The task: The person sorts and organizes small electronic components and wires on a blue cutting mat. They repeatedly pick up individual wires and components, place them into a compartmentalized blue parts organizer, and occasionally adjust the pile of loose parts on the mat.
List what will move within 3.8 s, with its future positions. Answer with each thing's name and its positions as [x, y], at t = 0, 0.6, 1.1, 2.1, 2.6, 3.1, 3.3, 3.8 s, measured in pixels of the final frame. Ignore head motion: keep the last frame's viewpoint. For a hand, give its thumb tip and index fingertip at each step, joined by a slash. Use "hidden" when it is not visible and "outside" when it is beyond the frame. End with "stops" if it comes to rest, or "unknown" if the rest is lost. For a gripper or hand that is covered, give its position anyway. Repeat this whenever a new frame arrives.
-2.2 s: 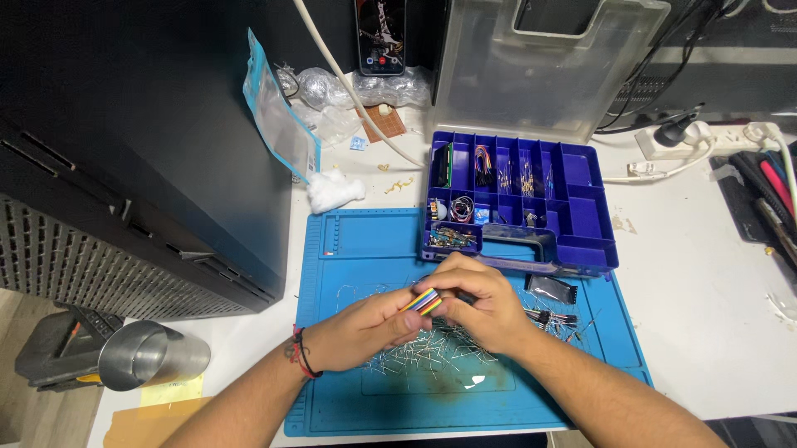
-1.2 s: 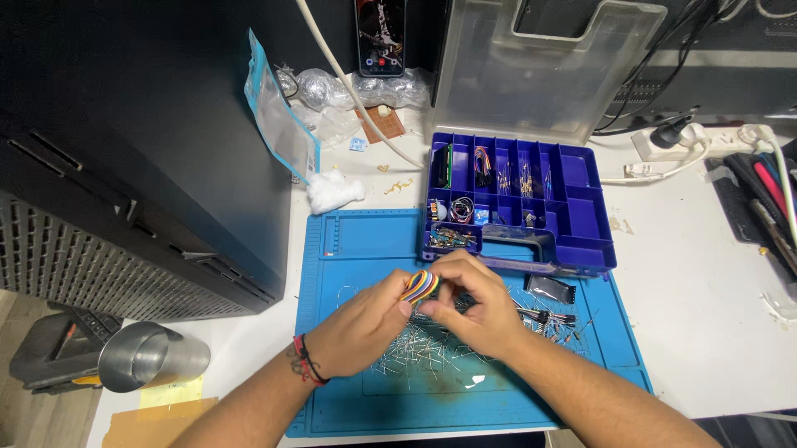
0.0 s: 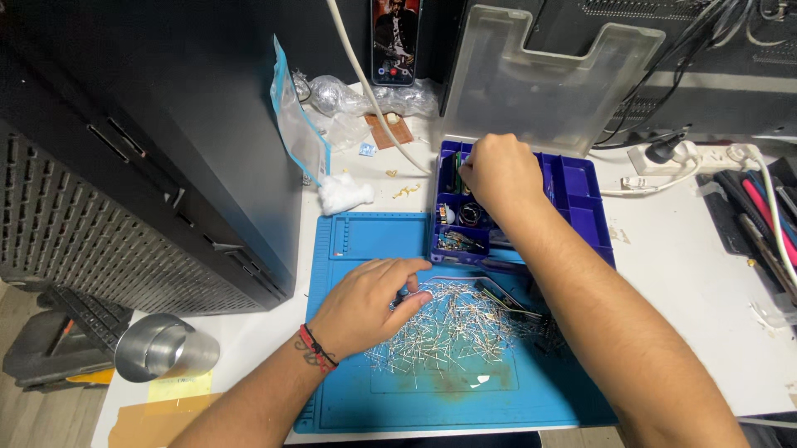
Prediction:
left hand: [426, 296]/[430, 266] [428, 296]/[430, 281] [427, 297]/[429, 285] [405, 294]/[401, 300] [400, 286]/[400, 285] [392, 284]/[402, 281] [400, 282]/[408, 281] [407, 285]/[407, 289]
right hand: [474, 173]/[477, 171] [473, 192]/[469, 180] [472, 186]/[473, 178] [536, 338]/[540, 315] [532, 316]/[535, 312] [534, 317]/[525, 302] [520, 321]/[522, 311] [524, 253]/[507, 228]

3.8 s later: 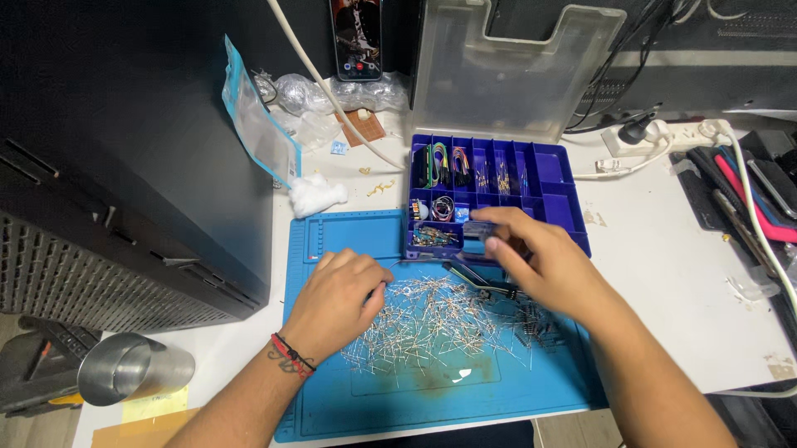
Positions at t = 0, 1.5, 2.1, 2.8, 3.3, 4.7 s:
left hand: [380, 285]/[381, 288] [386, 289]/[389, 292] [383, 290]/[389, 294] [391, 299]/[405, 298] stops
right hand: [493, 245]/[476, 221] [492, 223]/[494, 217] [484, 291]/[479, 285] [476, 300]/[470, 293] [472, 295]/[474, 288] [465, 289]/[476, 282]

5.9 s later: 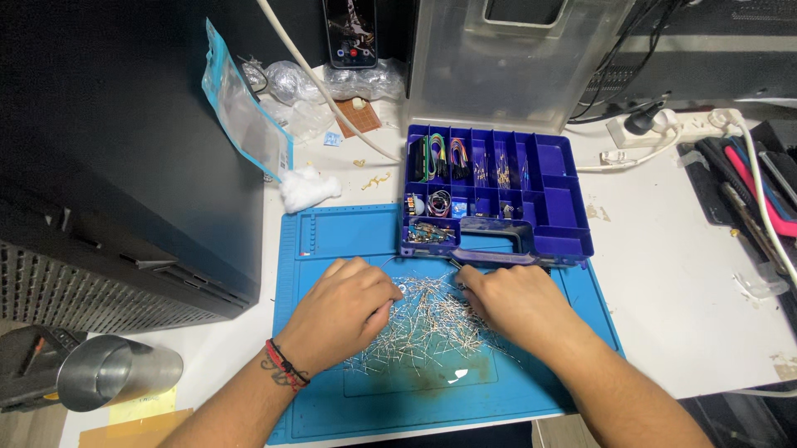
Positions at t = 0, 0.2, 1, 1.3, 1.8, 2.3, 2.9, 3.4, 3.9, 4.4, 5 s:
small metal washer: hidden hidden hidden hidden hidden hidden hidden [519, 213] [502, 208] [484, 204] [484, 204]
right hand: [471, 293]/[471, 277] [471, 292]/[471, 277] [477, 296]/[465, 277] [476, 295]/[471, 282] [474, 289]/[465, 276] [478, 295]/[470, 281] [478, 301]/[479, 287] [524, 222]/[532, 217] [507, 206]/[498, 191] [510, 227]/[490, 190] [495, 235]/[481, 186]

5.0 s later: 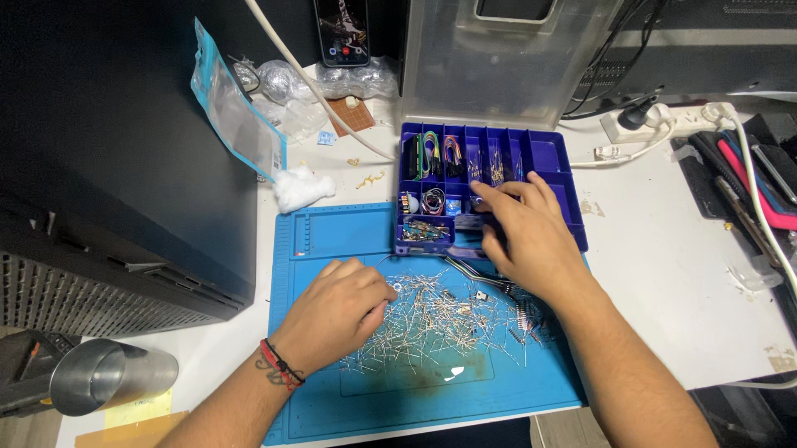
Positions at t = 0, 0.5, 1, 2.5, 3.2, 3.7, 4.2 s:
green, yellow and white jumper wire strip: [467, 270] [467, 270] [467, 270] [463, 268] [410, 303] stops
left hand: [381, 301]/[393, 302] [378, 299]/[393, 301] [380, 300]/[393, 302] [380, 299]/[391, 302] [401, 302]/[402, 294] [398, 306]/[403, 303] [404, 309]/[409, 308]
right hand: [490, 232]/[475, 183] [485, 283]/[489, 280] [489, 296]/[491, 292] [479, 278]/[494, 284] [424, 315]/[423, 310] [414, 332]/[406, 299] [415, 315]/[412, 302]

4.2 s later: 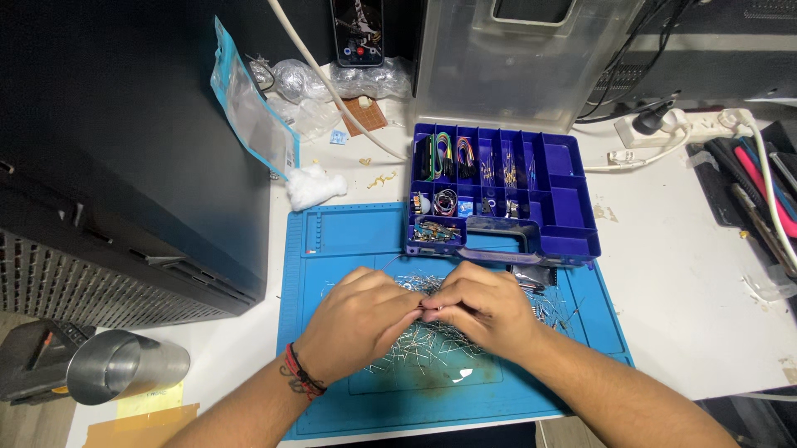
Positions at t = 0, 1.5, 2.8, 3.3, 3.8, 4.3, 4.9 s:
green, yellow and white jumper wire strip: [423, 307] [506, 160] [442, 153] stops
left hand: [416, 310]/[421, 308] [417, 315]/[418, 288] [410, 315]/[405, 306] [408, 313]/[403, 306] [408, 313]/[403, 306] [408, 315]/[403, 303] [408, 309]/[401, 298]
right hand: [427, 316]/[424, 302] [503, 179]/[513, 157] [443, 178]/[443, 153] [448, 169]/[441, 167] [447, 171]/[441, 148] [443, 160]/[442, 153] [445, 173]/[441, 156]

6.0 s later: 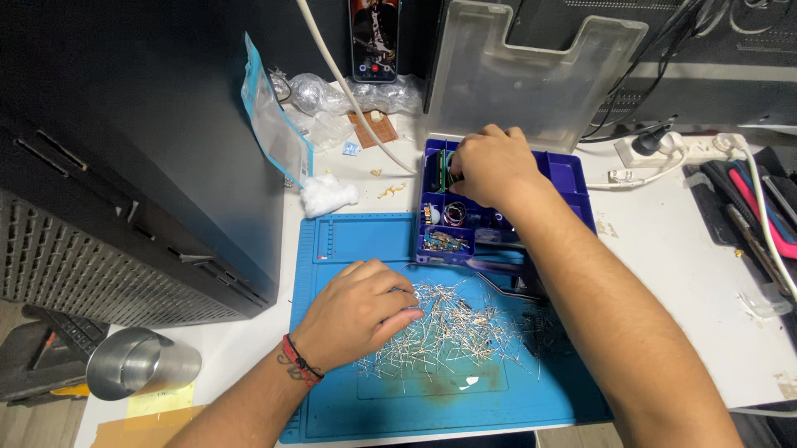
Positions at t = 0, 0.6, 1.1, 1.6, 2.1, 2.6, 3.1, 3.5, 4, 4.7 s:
purple, white and red jumper wire strip: [450, 265] [450, 265] [445, 265] [442, 265] [435, 256] [452, 292] [446, 290] [445, 286] [445, 277] [438, 285]
left hand: [420, 314]/[413, 309] [393, 286]/[385, 279] [387, 286]/[386, 275] [375, 283]/[369, 287] [395, 278]/[399, 250] [429, 325]/[433, 282] [418, 301]/[419, 274] [424, 305]/[436, 296] [421, 304]/[422, 299] [419, 303]/[421, 295]
right hand: [454, 191]/[454, 174] [490, 245]/[500, 248] [499, 296]/[516, 298] [496, 301]/[509, 303] [428, 301]/[441, 293] [430, 301]/[438, 294] [430, 299]/[439, 271] [439, 293]/[439, 278] [441, 283]/[442, 267] [430, 296]/[434, 273]

